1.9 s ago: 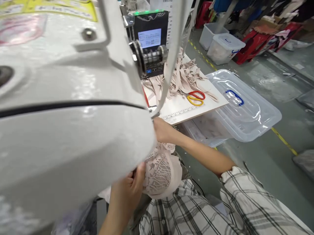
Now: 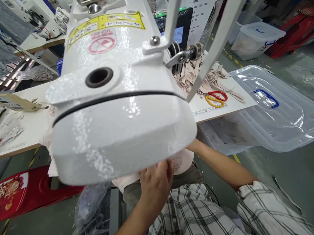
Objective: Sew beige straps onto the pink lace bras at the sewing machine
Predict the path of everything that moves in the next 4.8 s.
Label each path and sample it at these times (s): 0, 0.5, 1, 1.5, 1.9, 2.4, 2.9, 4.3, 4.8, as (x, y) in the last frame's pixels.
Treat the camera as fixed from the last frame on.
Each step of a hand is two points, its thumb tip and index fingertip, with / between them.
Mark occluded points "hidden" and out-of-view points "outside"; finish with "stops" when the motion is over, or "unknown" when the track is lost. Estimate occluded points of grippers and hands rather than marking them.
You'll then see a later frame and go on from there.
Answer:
pink lace bra with beige strap: (181, 161) (183, 160) (185, 159) (173, 159) (174, 160) (175, 159) (187, 173) (146, 181) (161, 166)
left hand: (169, 160)/(165, 146) (169, 161)/(164, 146) (170, 160)/(166, 146) (152, 154)/(147, 147) (153, 156)/(147, 153) (153, 156)/(148, 152) (163, 170)/(159, 165) (47, 177)/(54, 189) (152, 178)/(153, 188)

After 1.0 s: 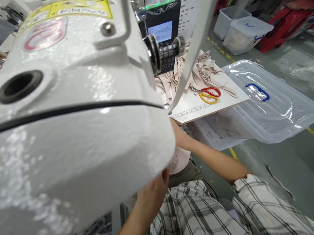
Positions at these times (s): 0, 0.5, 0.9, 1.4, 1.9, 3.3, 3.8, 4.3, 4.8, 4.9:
pink lace bra with beige strap: (180, 161) (167, 161) (168, 162) (170, 161) (182, 175) (140, 186) (156, 169) (142, 175) (147, 165) (145, 169)
left hand: (165, 162)/(160, 148) (146, 157)/(141, 150) (146, 159)/(141, 157) (146, 160)/(141, 156) (157, 174)/(154, 169) (28, 194)/(38, 206) (147, 182)/(148, 193) (146, 191)/(153, 177) (143, 179)/(147, 181) (148, 185)/(148, 196)

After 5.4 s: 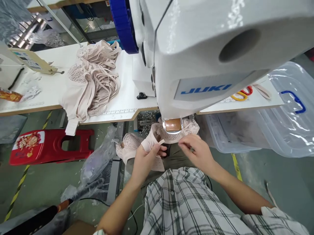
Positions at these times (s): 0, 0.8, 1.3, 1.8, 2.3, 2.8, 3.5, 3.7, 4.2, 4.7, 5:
pink lace bra with beige strap: (160, 138) (169, 138) (170, 140) (173, 138) (177, 136) (183, 138) (181, 137) (179, 137) (171, 129) (166, 126) (167, 127)
left hand: (160, 142)/(162, 144) (170, 145)/(171, 141) (172, 150)/(173, 150) (175, 146)/(175, 150) (176, 144)/(175, 149) (185, 148)/(184, 152) (183, 142)/(178, 144) (183, 141)/(179, 145) (165, 165)/(156, 127) (171, 137)/(178, 126) (173, 136)/(179, 122)
right hand: (181, 142)/(178, 144) (173, 143)/(171, 145) (176, 148)/(177, 151) (176, 148)/(178, 150) (184, 145)/(182, 142) (187, 149)/(185, 146) (183, 145)/(183, 147) (184, 143)/(183, 146) (185, 126)/(181, 129) (184, 122)/(189, 125) (184, 120)/(180, 122)

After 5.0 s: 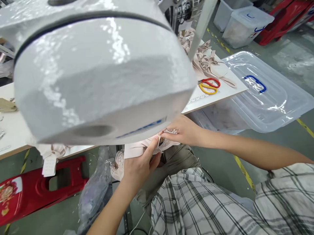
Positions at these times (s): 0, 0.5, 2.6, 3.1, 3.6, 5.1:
pink lace bra with beige strap: (146, 145) (147, 145) hidden hidden (153, 147) (162, 151)
left hand: (156, 151)/(157, 137) (158, 148)/(159, 135) (159, 147)/(152, 130) (159, 147)/(150, 132) (162, 149)/(142, 133) (158, 156)/(160, 164)
right hand: (161, 134)/(158, 136) (168, 135)/(161, 137) unknown

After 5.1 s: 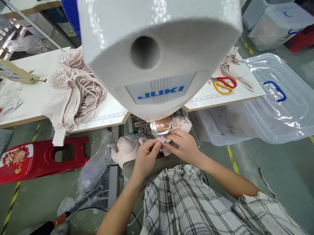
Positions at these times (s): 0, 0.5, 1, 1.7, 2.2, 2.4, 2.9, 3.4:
pink lace bra with beige strap: (166, 138) (172, 132) (162, 135) (158, 138) (147, 138) (148, 138) (148, 137) (145, 139)
red and yellow scissors: (222, 84) (222, 84) (223, 93) (173, 150) (174, 154) (166, 154) (165, 151) (202, 107)
left hand: (161, 142)/(162, 150) (166, 140)/(159, 151) (149, 136)/(152, 142) (149, 141)/(151, 147) (139, 142)/(141, 149) (141, 141)/(143, 149) (140, 142)/(142, 150) (138, 141)/(143, 149)
right hand: (165, 144)/(162, 140) (168, 139)/(164, 141) (219, 91)/(221, 91) (173, 154)/(169, 147) (176, 161)/(169, 150) (167, 160)/(162, 148) (165, 154)/(161, 147) (190, 112)/(194, 107)

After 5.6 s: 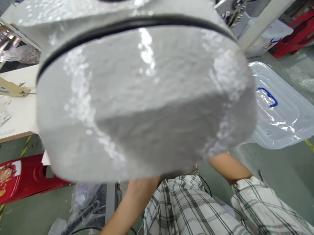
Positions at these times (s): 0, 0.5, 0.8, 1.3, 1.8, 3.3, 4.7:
pink lace bra with beige strap: hidden hidden hidden (165, 149) (167, 147) (188, 149) (175, 152)
left hand: (159, 160)/(156, 140) (159, 158)/(156, 139) (161, 158)/(158, 138) (161, 160)/(160, 142) (165, 159)/(164, 140) (180, 183)/(182, 170) (173, 167)/(169, 168)

